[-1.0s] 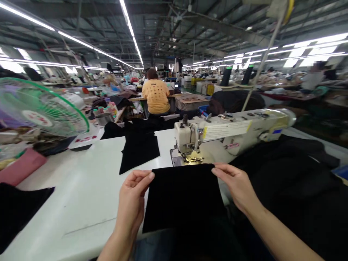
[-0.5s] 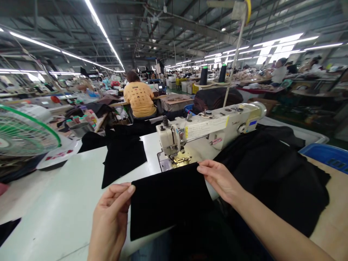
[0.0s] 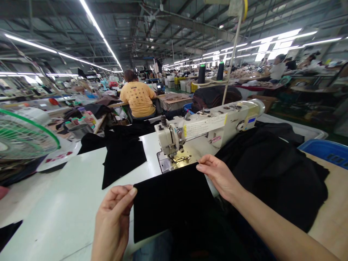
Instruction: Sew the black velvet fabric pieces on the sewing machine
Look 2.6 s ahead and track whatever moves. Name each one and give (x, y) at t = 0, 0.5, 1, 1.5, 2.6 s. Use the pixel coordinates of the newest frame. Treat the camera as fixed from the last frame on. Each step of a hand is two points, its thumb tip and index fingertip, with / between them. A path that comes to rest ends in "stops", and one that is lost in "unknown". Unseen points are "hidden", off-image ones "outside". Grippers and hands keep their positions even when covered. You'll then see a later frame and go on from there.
black velvet fabric piece: (171, 201) (136, 210) (156, 204) (157, 195) (153, 177)
left hand: (138, 189)/(126, 195) (145, 165)/(135, 166) (165, 167)/(165, 166) (170, 163)/(169, 161) (179, 200)/(186, 191)
right hand: (196, 168)/(201, 165) (190, 201)/(193, 198) (197, 202)/(191, 205) (192, 205)/(186, 208) (188, 194)/(180, 193)

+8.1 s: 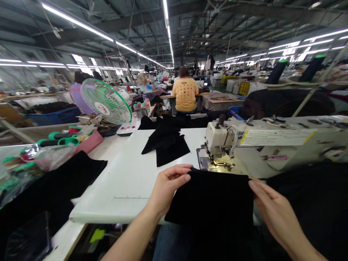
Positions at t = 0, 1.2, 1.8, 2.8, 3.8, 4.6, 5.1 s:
black velvet fabric piece: (212, 199) (212, 199) (213, 199) (194, 188) (197, 193) stops
left hand: (192, 176)/(190, 173) (188, 169)/(185, 170) (187, 169)/(181, 166) (191, 154)/(188, 151) (209, 160)/(209, 156) (207, 158)/(208, 156) (206, 157)/(207, 155)
right hand: (249, 183)/(245, 178) (250, 184)/(248, 181) (250, 183)/(247, 180) (234, 205)/(237, 204) (234, 213)/(228, 214) (234, 211)/(227, 213) (233, 211)/(226, 212)

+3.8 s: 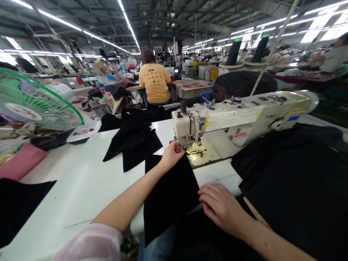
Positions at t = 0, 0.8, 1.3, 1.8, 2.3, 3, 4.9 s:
black velvet fabric piece: (171, 192) (170, 191) (171, 190) (167, 173) (163, 151) (156, 149) (179, 106)
left hand: (182, 153)/(181, 150) (180, 152)/(180, 150) (179, 151)/(179, 149) (192, 193)/(195, 193) (183, 171)/(188, 167) (177, 161)/(180, 155) (187, 113)/(182, 108)
right hand: (206, 202)/(201, 205) (205, 200)/(200, 204) (205, 200)/(198, 204) (204, 200)/(195, 198) (194, 170)/(187, 168) (191, 177)/(186, 175) unknown

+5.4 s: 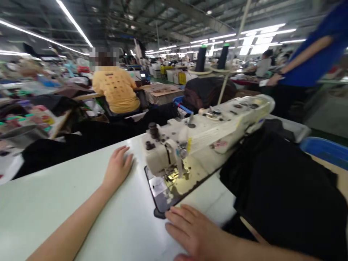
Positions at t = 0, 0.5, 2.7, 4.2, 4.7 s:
black velvet fabric piece: (288, 192) (305, 199) hidden outside outside
left hand: (131, 159)/(131, 152) (137, 205)/(138, 193) unknown
right hand: (173, 260)/(168, 235) (297, 234)/(288, 229) unknown

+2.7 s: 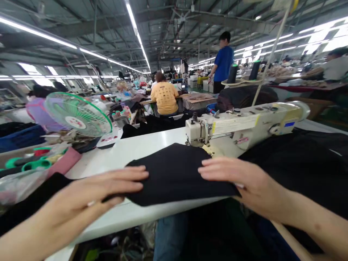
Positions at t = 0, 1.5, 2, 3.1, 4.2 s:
black velvet fabric piece: (177, 174) (180, 184) (191, 179) (194, 176) (185, 185)
left hand: (122, 211)/(138, 200) (163, 168)/(162, 166) (167, 163)/(166, 163) (168, 163)/(161, 163) (190, 155)/(190, 154)
right hand: (224, 180)/(201, 179) (198, 164)/(196, 162) (219, 162)/(220, 160) (219, 159)/(220, 159) (215, 191)/(211, 194)

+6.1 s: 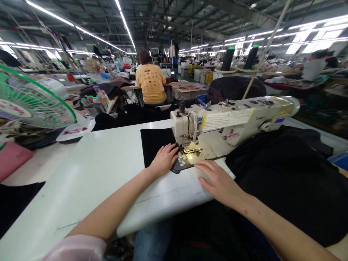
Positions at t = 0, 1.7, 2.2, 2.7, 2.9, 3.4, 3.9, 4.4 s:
black velvet fabric piece: (158, 144) (134, 141) stops
black velvet fabric piece: hidden (256, 204) (189, 74) (168, 208) (170, 198) (167, 184) (177, 193) (178, 195)
left hand: (177, 156)/(180, 148) (222, 169)/(217, 171) unknown
right hand: (201, 175)/(193, 167) (281, 187)/(274, 185) unknown

